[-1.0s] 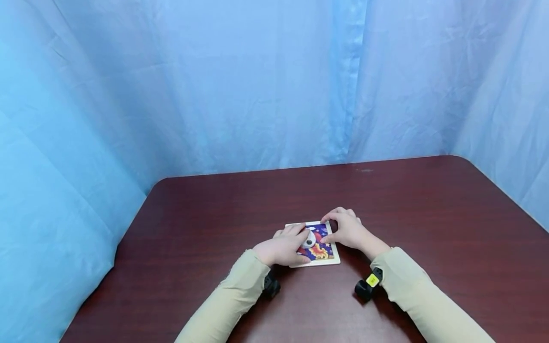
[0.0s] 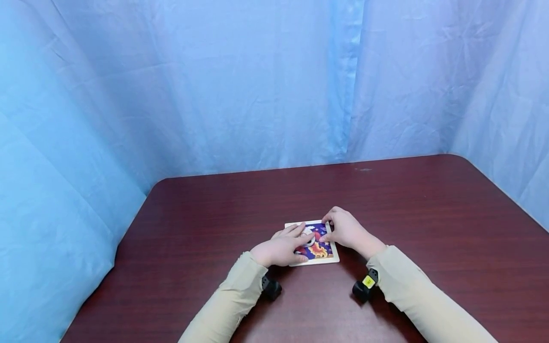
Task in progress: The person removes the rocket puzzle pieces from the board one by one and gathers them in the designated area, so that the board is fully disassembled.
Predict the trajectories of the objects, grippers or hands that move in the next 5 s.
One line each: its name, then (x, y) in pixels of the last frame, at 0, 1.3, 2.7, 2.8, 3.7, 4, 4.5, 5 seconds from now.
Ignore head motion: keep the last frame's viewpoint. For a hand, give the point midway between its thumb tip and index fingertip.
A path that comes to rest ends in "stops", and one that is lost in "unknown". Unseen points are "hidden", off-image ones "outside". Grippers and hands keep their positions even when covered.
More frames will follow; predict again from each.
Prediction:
purple corner puzzle piece: (321, 229) (321, 228) (326, 221) (327, 220) (352, 215) (364, 216) (390, 216) (404, 216)
right hand: (325, 230) (326, 230) (332, 219) (333, 218) (357, 210) (368, 210) (393, 211) (408, 211)

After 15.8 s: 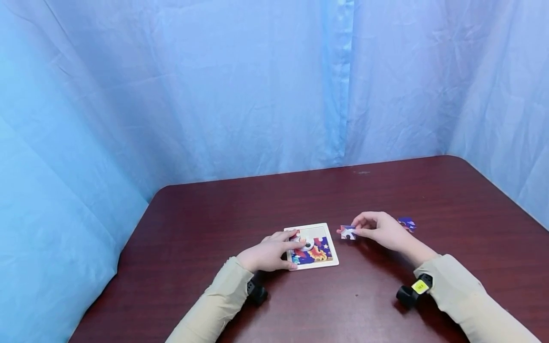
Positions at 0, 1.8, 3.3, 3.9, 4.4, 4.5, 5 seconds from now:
white, red and purple puzzle piece: (347, 232) (392, 225) stops
right hand: (357, 228) (398, 221) (398, 224) (393, 223) (368, 226) (364, 226) (347, 223)

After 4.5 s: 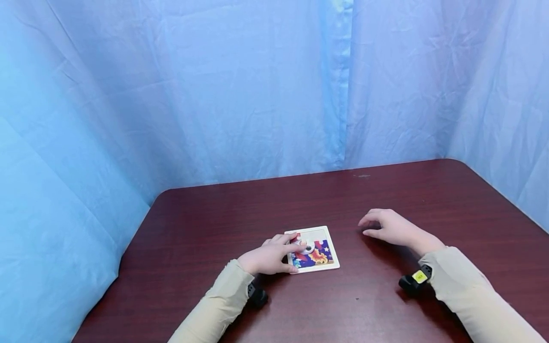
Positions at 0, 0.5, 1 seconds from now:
right hand: (364, 229) (347, 226) (320, 231)

